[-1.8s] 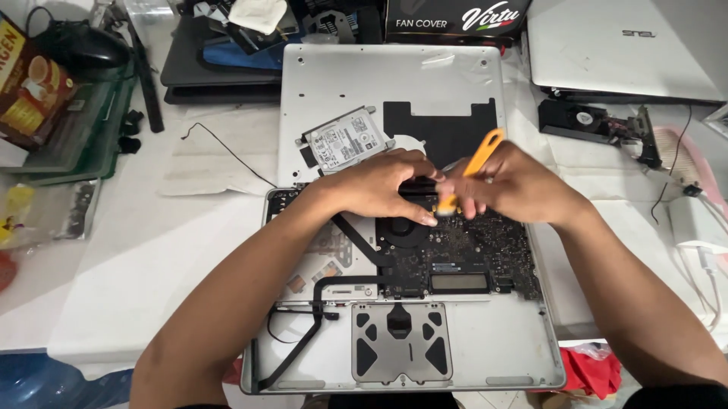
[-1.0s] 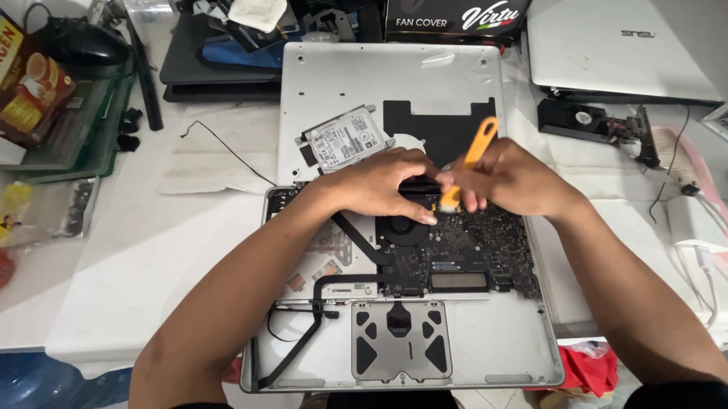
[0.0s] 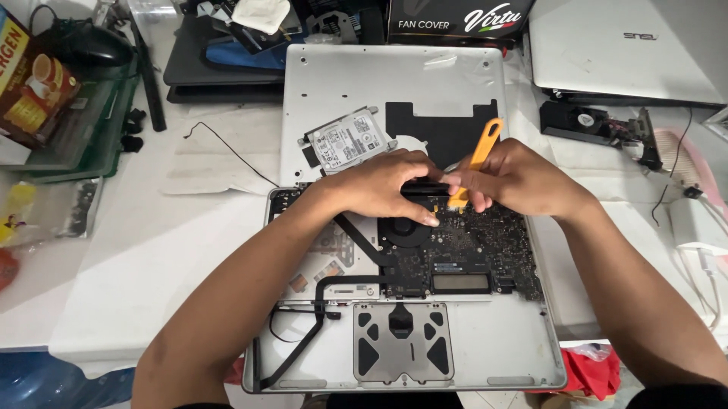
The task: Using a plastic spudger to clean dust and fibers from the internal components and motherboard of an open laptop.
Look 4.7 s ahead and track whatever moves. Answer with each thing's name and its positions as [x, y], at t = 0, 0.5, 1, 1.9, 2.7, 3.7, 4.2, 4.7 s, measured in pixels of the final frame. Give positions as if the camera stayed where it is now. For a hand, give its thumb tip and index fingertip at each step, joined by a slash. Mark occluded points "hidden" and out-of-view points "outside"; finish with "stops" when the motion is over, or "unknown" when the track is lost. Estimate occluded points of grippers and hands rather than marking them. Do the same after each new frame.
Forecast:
orange plastic cleaning brush: [477, 164] [479, 158] [475, 162] [468, 169] [467, 177] stops
right hand: [452, 181]/[452, 201] [451, 170]/[450, 188] [450, 173]/[449, 195] [446, 180]/[449, 206] [445, 194]/[446, 214] [436, 183]/[437, 204] [437, 181]/[440, 206] [436, 182]/[432, 200]

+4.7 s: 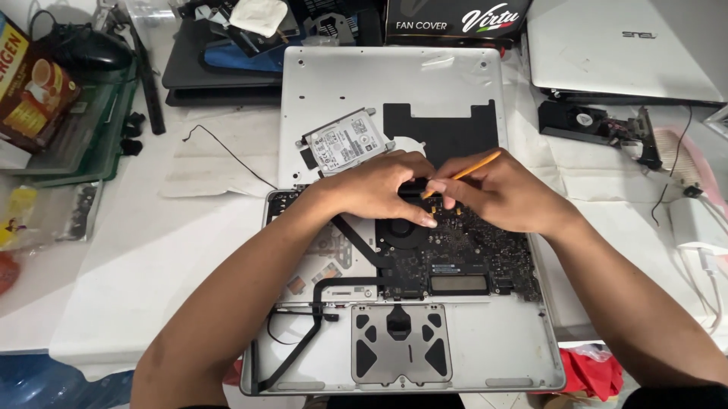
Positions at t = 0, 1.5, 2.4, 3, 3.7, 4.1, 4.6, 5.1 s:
orange plastic cleaning brush: [461, 175] [460, 178] [463, 178] [466, 184] [471, 174] [464, 171] [478, 163] [479, 152]
right hand: [433, 183]/[429, 201] [432, 186]/[435, 212] [441, 192]/[437, 213] [442, 198]/[442, 221] [454, 185]/[445, 209] [447, 181]/[440, 198] [460, 176]/[449, 196] [456, 163]/[455, 181]

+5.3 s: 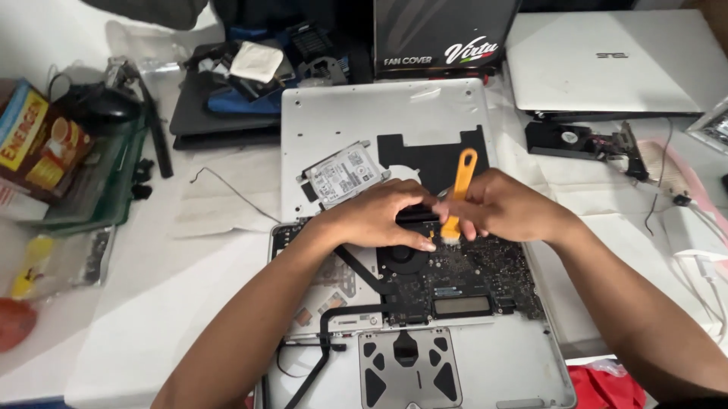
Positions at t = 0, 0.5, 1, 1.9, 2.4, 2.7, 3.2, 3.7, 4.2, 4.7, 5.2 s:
orange plastic cleaning brush: [460, 194] [470, 181] [462, 183] [462, 188] [473, 178] [470, 181] [458, 191] [470, 180] [469, 176] [460, 188] [478, 169]
right hand: [447, 207]/[446, 227] [449, 189]/[446, 213] [440, 193]/[436, 209] [442, 198]/[437, 216] [452, 187]/[443, 204] [447, 190]/[451, 217] [442, 201]/[438, 219] [446, 187]/[442, 205] [447, 183]/[452, 204] [439, 198]/[439, 221] [454, 180]/[453, 200]

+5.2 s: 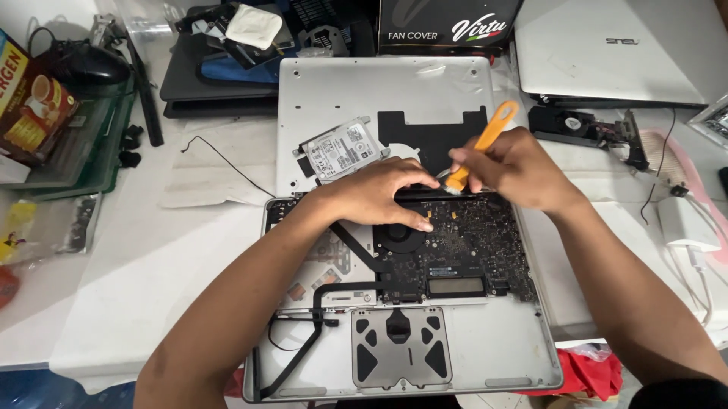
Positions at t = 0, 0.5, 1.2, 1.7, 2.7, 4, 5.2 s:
orange plastic cleaning brush: [481, 145] [467, 159] [475, 151] [466, 168] [464, 174] [496, 153] [465, 160]
left hand: [429, 232]/[431, 191] [425, 232]/[429, 190] [427, 233]/[431, 193] [428, 232]/[430, 191] [426, 234]/[429, 194] [426, 234]/[431, 192] [437, 219]/[430, 192]
right hand: [457, 155]/[454, 177] [443, 169]/[443, 191] [452, 160]/[453, 177] [444, 179]/[441, 198] [449, 190]/[440, 202] [472, 170]/[473, 185] [435, 178]/[435, 179]

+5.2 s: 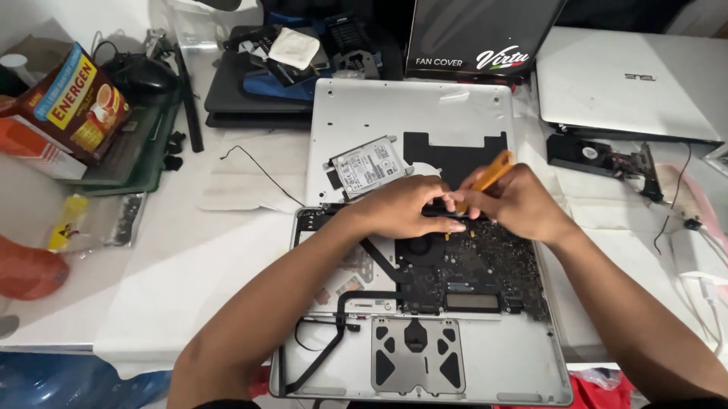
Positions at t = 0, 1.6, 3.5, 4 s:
orange plastic cleaning brush: [483, 182] [467, 195] [463, 188] [474, 193]
left hand: [454, 236]/[448, 210] [455, 214]/[448, 216] [451, 212]/[433, 214] [457, 209]/[429, 215]

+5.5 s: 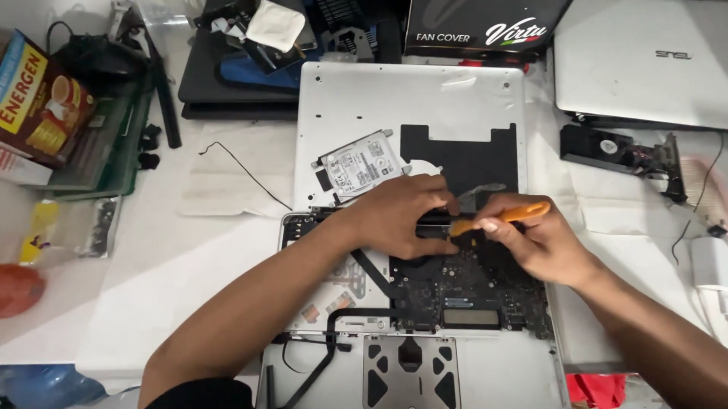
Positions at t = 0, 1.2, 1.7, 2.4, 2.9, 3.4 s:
orange plastic cleaning brush: [500, 218] [506, 218] [508, 217] [505, 220] [508, 216] [514, 212]
right hand: [479, 221]/[476, 233] [488, 211]/[492, 235] [488, 209]/[492, 235] [484, 215]/[486, 238] [488, 207]/[495, 236] [493, 204]/[495, 229]

